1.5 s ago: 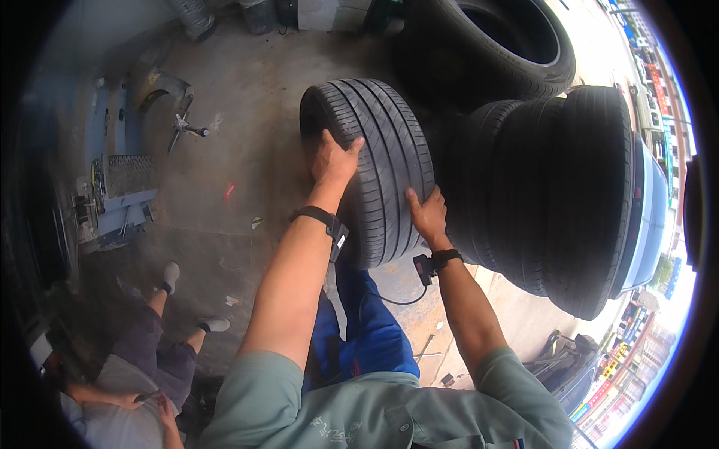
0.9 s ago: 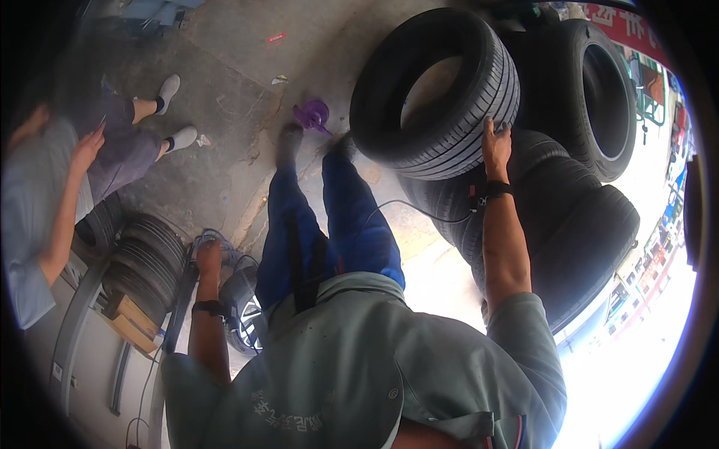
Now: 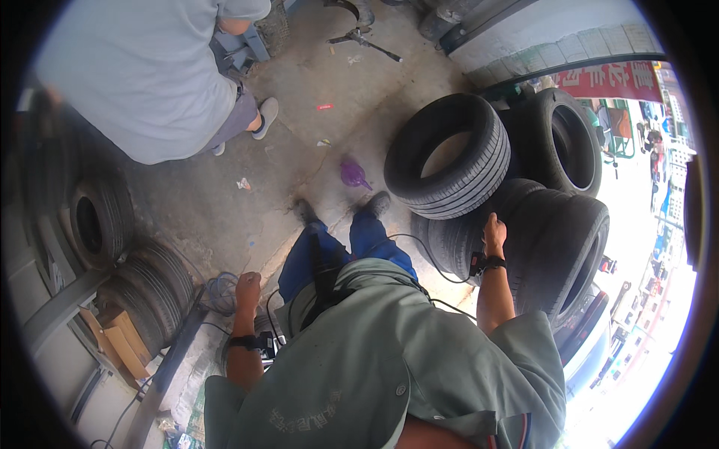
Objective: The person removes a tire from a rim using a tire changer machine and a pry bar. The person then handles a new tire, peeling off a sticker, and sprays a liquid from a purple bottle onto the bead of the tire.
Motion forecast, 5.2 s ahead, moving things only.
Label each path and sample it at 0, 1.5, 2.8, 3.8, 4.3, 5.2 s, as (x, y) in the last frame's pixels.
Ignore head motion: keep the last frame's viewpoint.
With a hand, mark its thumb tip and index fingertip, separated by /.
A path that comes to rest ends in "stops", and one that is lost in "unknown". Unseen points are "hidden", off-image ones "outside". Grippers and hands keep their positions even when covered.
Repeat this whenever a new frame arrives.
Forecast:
left hand: (257, 275)/(258, 278) (252, 295)/(252, 293) (164, 195)/(170, 198) (71, 127)/(74, 127) (80, 116)/(81, 120) (73, 79)/(75, 83)
right hand: (491, 210)/(487, 222) (437, 140)/(432, 145) (179, 5)/(187, 3) (160, 20)/(165, 20) outside outside

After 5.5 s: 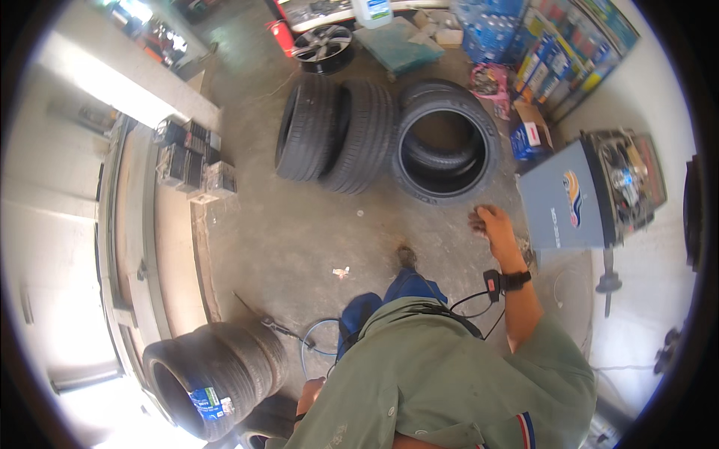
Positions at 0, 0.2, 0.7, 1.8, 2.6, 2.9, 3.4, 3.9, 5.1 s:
new black Michelin tire: (307, 127) (307, 127) (307, 127) (297, 145) (283, 178) (281, 192) (280, 191) (275, 192) (263, 185)
white and blue tire sticker: hidden hidden hidden (294, 98) (294, 98) (294, 98) (276, 202) (271, 201) (250, 179)
left hand: (319, 376)/(322, 376) (323, 370)/(325, 371) (238, 309)/(239, 310) (208, 129)/(209, 125) (259, 150)/(276, 128) (256, 174)/(278, 150) (252, 175)/(273, 151) (248, 174)/(270, 151) (234, 156)/(254, 134)
right hand: (480, 208)/(474, 208) (422, 149)/(419, 152) (332, 113)/(345, 114) (268, 142)/(286, 129) (263, 192)/(270, 202) (267, 220)/(270, 232) (270, 229)/(271, 236) (273, 223)/(273, 232) (248, 194)/(255, 192)

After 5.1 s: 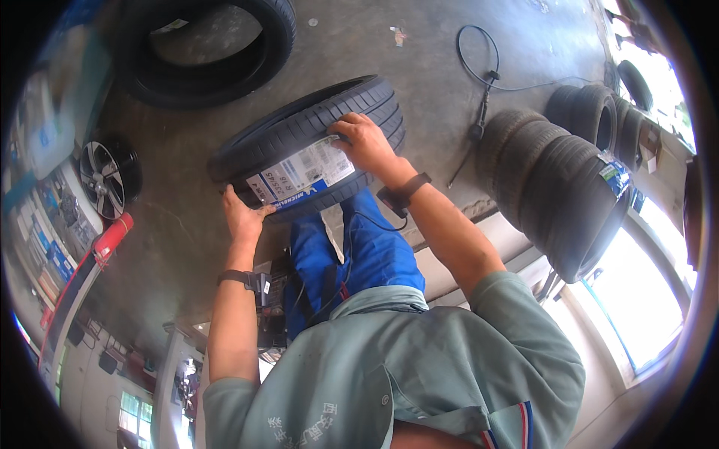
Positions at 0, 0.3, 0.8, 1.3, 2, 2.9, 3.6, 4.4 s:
white and blue tire sticker: (301, 175) (308, 165) (311, 162) (317, 156) (316, 156) (322, 145) (321, 148) (329, 159)
left hand: (272, 206)/(228, 184) (275, 200)/(232, 177) (279, 199)/(234, 177) (284, 193)/(238, 172) unknown
right hand: (336, 142)/(331, 130) (339, 135)/(336, 129) (346, 131)/(346, 122) (353, 124)/(354, 115) (355, 120)/(356, 115) (351, 120)/(361, 109) (356, 116)/(360, 107) (351, 129)/(362, 114)

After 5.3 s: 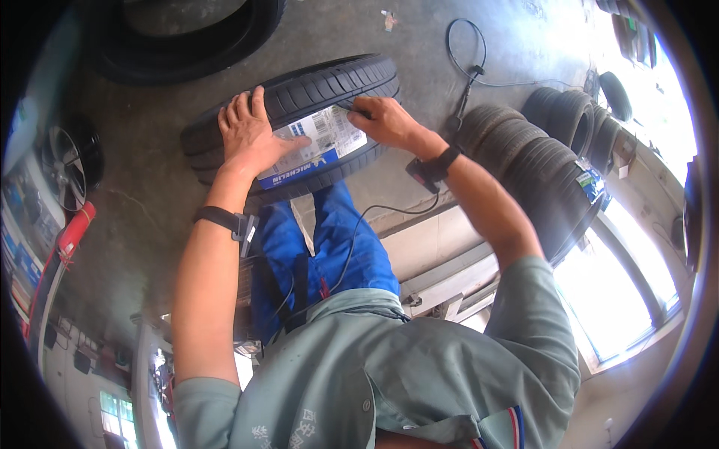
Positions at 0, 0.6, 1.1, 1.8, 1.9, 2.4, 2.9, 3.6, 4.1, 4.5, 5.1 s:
new black Michelin tire: (292, 128) (289, 128) (300, 129) (303, 127) (300, 127) (296, 126) (309, 120) (336, 112) (345, 99) (375, 98) (377, 90)
white and blue tire sticker: (312, 146) (310, 142) (311, 143) (311, 144) (309, 145) (298, 144) (334, 149) (491, 283) (542, 230) (600, 182) (586, 184)
left hand: (301, 137)/(256, 83) (299, 124)/(257, 81) (287, 108)/(256, 82) (282, 111)/(254, 85) (282, 109)/(253, 85) (293, 96)/(263, 71) (321, 80)/(308, 55) (310, 124)/(295, 57) (311, 122)/(296, 54) (355, 111)/(343, 45) (366, 102)/(352, 37)
right hand: (352, 119)/(359, 114) (347, 118)/(361, 116) (352, 121)/(366, 123) (346, 129)/(362, 125) (345, 127)/(359, 129) (328, 155)/(346, 161) (339, 198)/(364, 209) (458, 302)/(461, 300) (529, 249)/(530, 252) (590, 198)/(585, 200) (581, 200)/(572, 216)

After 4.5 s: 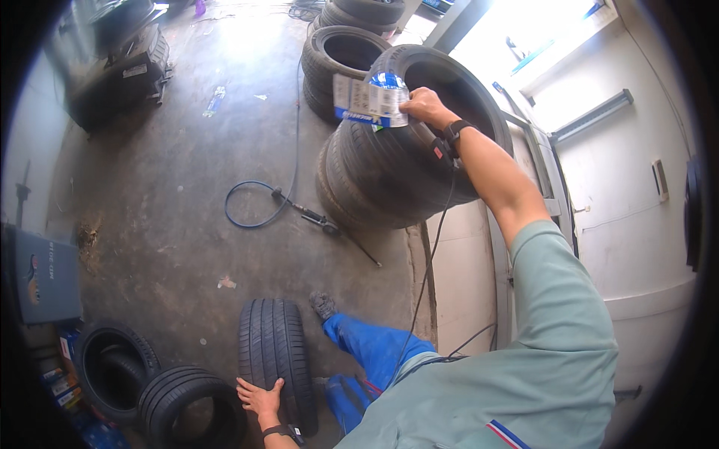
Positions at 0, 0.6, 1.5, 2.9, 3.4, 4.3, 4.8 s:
new black Michelin tire: (276, 361) (271, 358) (248, 345) (176, 190) (187, 136) (198, 51) (202, 21)
white and blue tire sticker: (371, 102) (382, 111) (383, 109) (383, 109) (383, 109) hidden hidden
left hand: (282, 383)/(236, 380) (277, 375)/(230, 372) (261, 409)/(236, 409) (169, 213)/(141, 225) (182, 190)/(161, 201) (182, 74)/(161, 76) (191, 33)/(172, 36)
right hand: (401, 109)/(406, 112) (409, 112)/(435, 118) (264, 394)/(283, 365) (214, 224)/(243, 213) (203, 139)/(232, 144) (208, 46)/(222, 50) (204, 19)/(219, 27)

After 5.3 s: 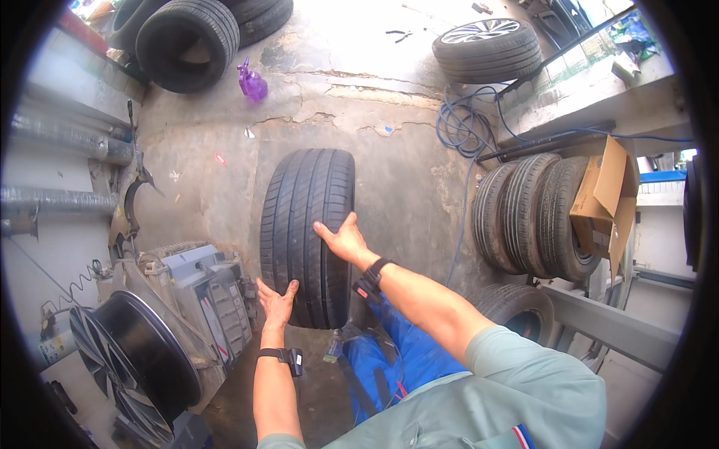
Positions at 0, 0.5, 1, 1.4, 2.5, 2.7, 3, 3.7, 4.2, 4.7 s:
new black Michelin tire: (308, 236) (316, 180) (297, 157) (303, 161) (250, 138) (241, 125) (236, 124) (231, 126) (239, 130) (243, 135)
purple spray bottle: (253, 84) (253, 84) (253, 84) (253, 84) (253, 84) (253, 84) (253, 84) (260, 86) (281, 98) (279, 78)
left hand: (301, 281)/(257, 277) (311, 184)/(261, 191) (262, 161)/(237, 174) (248, 192)/(239, 224) (239, 145)/(214, 150) (225, 144)/(205, 149) (212, 145)/(197, 153) (214, 139)/(200, 154) (201, 156)/(192, 158) (201, 163)/(192, 162)
right hand: (320, 228)/(358, 216) (338, 186)/(366, 186) (292, 144)/(323, 151) (261, 144)/(286, 136) (273, 129)/(284, 137) (272, 102)/(286, 113) (259, 82)/(268, 90) (264, 80)/(270, 88) (276, 98)/(290, 105) (288, 76)/(294, 81)

